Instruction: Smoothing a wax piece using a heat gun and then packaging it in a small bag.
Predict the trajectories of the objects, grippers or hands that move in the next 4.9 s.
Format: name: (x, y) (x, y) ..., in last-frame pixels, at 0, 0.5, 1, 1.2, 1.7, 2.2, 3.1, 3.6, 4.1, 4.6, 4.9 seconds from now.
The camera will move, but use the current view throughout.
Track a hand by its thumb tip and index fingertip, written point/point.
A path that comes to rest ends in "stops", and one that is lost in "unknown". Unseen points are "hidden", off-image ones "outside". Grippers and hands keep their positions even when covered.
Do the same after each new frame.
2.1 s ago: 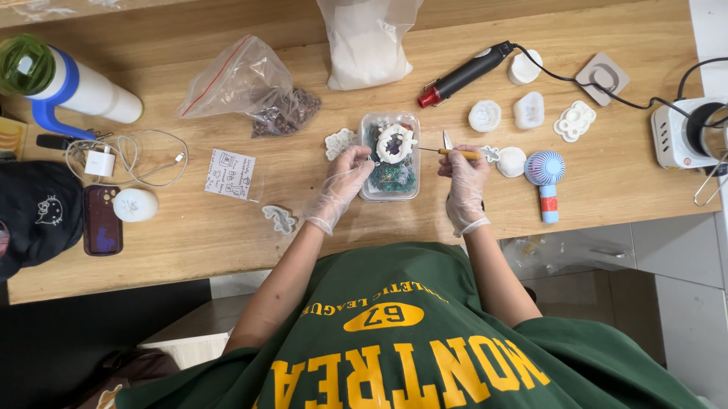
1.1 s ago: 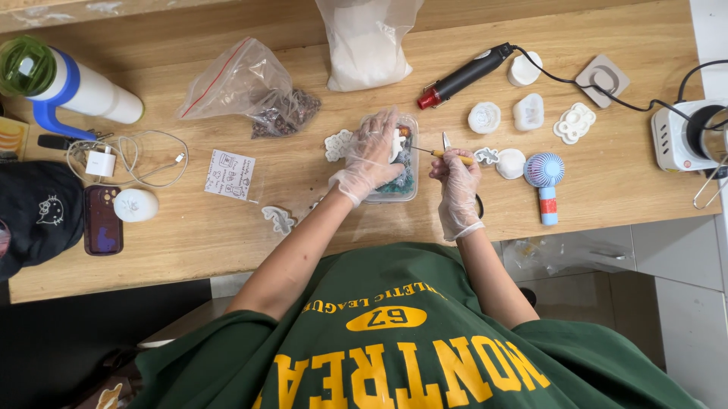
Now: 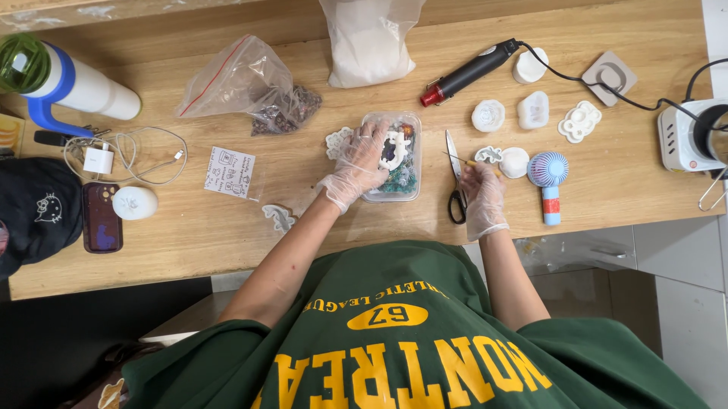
white ring-shaped wax piece: (392, 149) (393, 151) (387, 154) (382, 151) (385, 152) (383, 150) (369, 165) (361, 169) (353, 165) (364, 165) (364, 163)
wooden-handled needle tool: (466, 161) hidden hidden hidden hidden (446, 179) stops
left hand: (381, 171)/(386, 119) (383, 171)/(390, 120) (380, 171)/(380, 126) (381, 171)/(364, 129) (378, 151)/(375, 135) (376, 138)/(377, 134) (328, 139)/(369, 133) (314, 142)/(356, 140) (286, 138)/(345, 125) (301, 141)/(369, 132) (299, 142)/(365, 130)
right hand: (478, 163)/(479, 164) (411, 143)/(413, 109) (383, 137)/(376, 131) (385, 147)/(378, 139) (390, 157)/(380, 137) (386, 140)/(381, 133) (376, 155)/(373, 133) (361, 159)/(354, 135) (387, 144)/(388, 126) (382, 148)/(393, 150) (376, 169)/(379, 143)

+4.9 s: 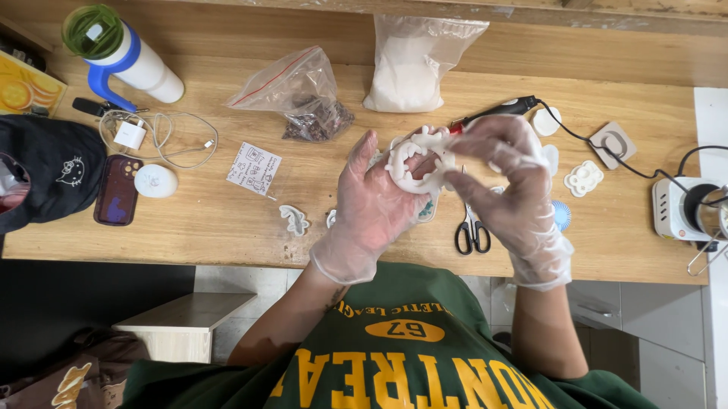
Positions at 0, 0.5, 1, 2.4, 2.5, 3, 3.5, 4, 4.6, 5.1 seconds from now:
white ring-shaped wax piece: (420, 164) (421, 157) (420, 165) (382, 164) (376, 168) (356, 169) (345, 198) (329, 192) (334, 194) (335, 190)
left hand: (366, 132)/(428, 133) (376, 130)/(437, 130) (371, 132)/(427, 130) (334, 143)/(389, 135) (333, 147)/(381, 141) (316, 149)/(363, 139) (307, 181)/(344, 166) (292, 180)/(330, 167) (297, 180)/(334, 168) (297, 174)/(336, 165)
right hand: (447, 167)/(455, 143) (415, 200)/(418, 184) (453, 188)/(453, 161) (606, 170)/(596, 75) (556, 148)/(548, 73) (541, 254)/(480, 202) (432, 258)/(400, 201) (557, 176)/(522, 153) (510, 165)/(501, 123) (474, 173)/(472, 150)

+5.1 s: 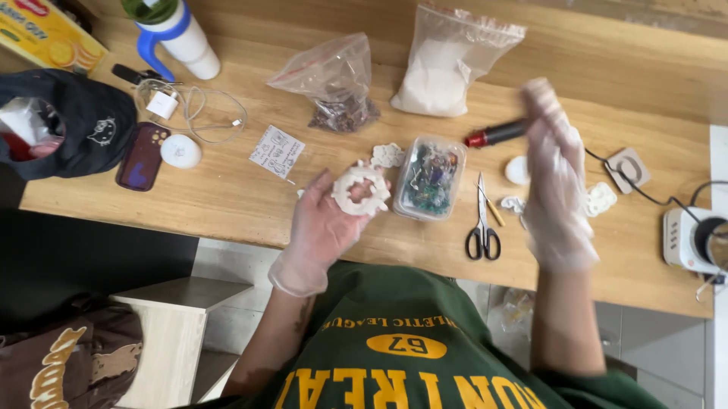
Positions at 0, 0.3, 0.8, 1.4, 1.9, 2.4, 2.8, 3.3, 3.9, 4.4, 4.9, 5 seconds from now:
white ring-shaped wax piece: (361, 191) (347, 186) (366, 187) (374, 181) (372, 182) (366, 175) (422, 188) (441, 212) (440, 195) (441, 198) (442, 228) (426, 248)
left hand: (326, 171)/(364, 167) (314, 166)/(352, 161) (335, 164)/(371, 160) (338, 163)/(381, 161) (333, 164)/(383, 163) (317, 156)/(372, 143) (321, 136)/(438, 116) (317, 159)/(456, 131) (337, 145)/(457, 121) (346, 141)/(462, 130) (347, 178)/(455, 165) (325, 204)/(438, 178)
right hand: (487, 194)/(487, 172) (477, 186)/(480, 161) (456, 179)/(438, 158) (547, 198)/(507, 210) (492, 244)/(455, 235) (536, 182)/(471, 172) (577, 161)/(521, 149) (603, 165)/(536, 158) (590, 166)/(528, 163) (568, 170)/(518, 165) (536, 191)/(494, 185) (524, 195)/(489, 191)

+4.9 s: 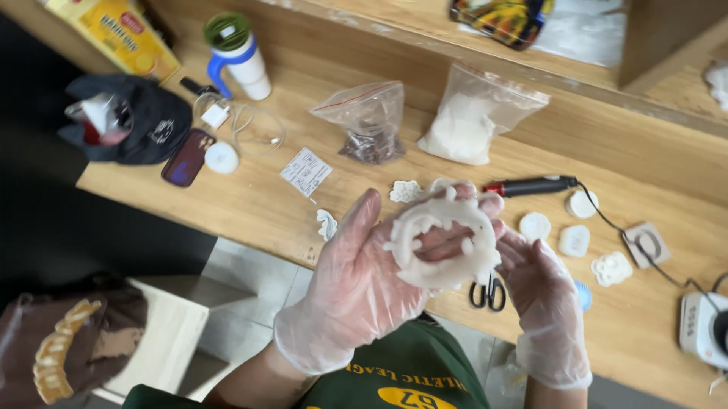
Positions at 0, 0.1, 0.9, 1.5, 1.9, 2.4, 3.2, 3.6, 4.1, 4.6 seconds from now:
white ring-shaped wax piece: (442, 242) (425, 256) (352, 305) (341, 242) (254, 327) outside outside outside outside outside
left hand: (367, 186)/(461, 190) (346, 204)/(445, 197) (271, 312)/(339, 252) (276, 204)/(350, 195) (193, 283)/(268, 289) outside outside outside outside outside
right hand: (540, 241)/(500, 229) (528, 243)/(495, 235) (446, 211)/(423, 214) (468, 250)/(443, 246) (373, 331)/(355, 321) outside/(371, 395) outside outside outside outside

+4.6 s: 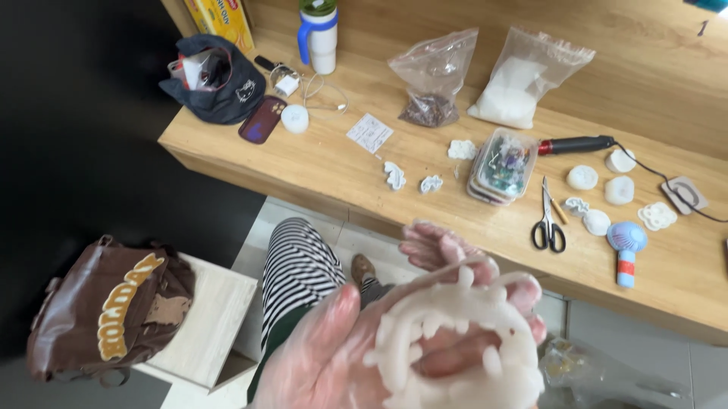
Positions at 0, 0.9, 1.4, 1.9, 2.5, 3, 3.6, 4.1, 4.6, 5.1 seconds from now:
white ring-shaped wax piece: (457, 347) (406, 240) (407, 240) (411, 241) (413, 233) (409, 225) (409, 226) (412, 227) (414, 229) (416, 233)
left hand: (342, 283)/(479, 275) (345, 212)/(413, 199) (373, 213)/(413, 218) (375, 212)/(418, 218) (373, 207)/(420, 207) (363, 204)/(416, 203) (372, 209)/(410, 202) (383, 208)/(412, 199) (377, 206)/(419, 205) (379, 208)/(419, 207)
right hand: (446, 241)/(421, 227) (479, 233)/(452, 217) (428, 226)/(425, 206) (427, 229)/(423, 211) (437, 228)/(440, 221) (408, 263)/(404, 238) (411, 245)/(411, 224) (408, 229)/(405, 204) (433, 221)/(425, 197) (426, 223)/(423, 205)

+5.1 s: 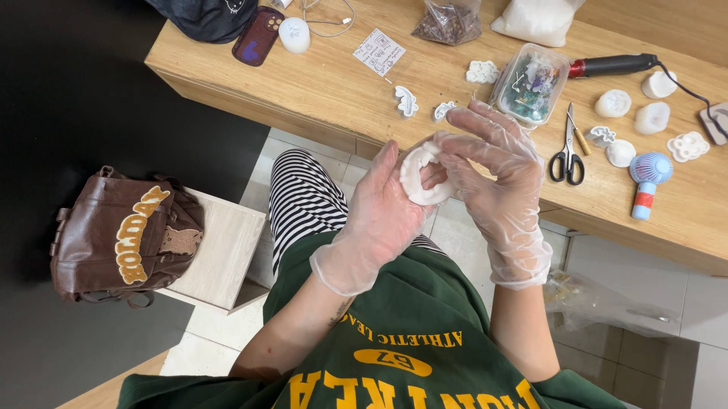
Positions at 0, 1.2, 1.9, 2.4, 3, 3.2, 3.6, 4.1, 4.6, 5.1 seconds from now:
white ring-shaped wax piece: (430, 173) (426, 166) (422, 160) (424, 162) (428, 173) (428, 167) (427, 167) (426, 165) (427, 165) (419, 158)
left hand: (388, 144)/(435, 143) (381, 143)/(431, 139) (379, 143)/(426, 139) (381, 141)/(428, 132) (389, 148)/(427, 143) (385, 144)/(429, 138) (384, 144)/(426, 135) (383, 143)/(429, 134) (383, 144)/(430, 135) (375, 141)/(422, 126)
right hand: (443, 162)/(441, 141) (456, 155)/(462, 151) (426, 206)/(424, 182) (426, 197)/(425, 177) (446, 164)/(444, 144) (452, 162)/(451, 140) (450, 161)/(454, 142) (458, 157)/(458, 142) (457, 157)/(460, 143) (459, 162)/(470, 150)

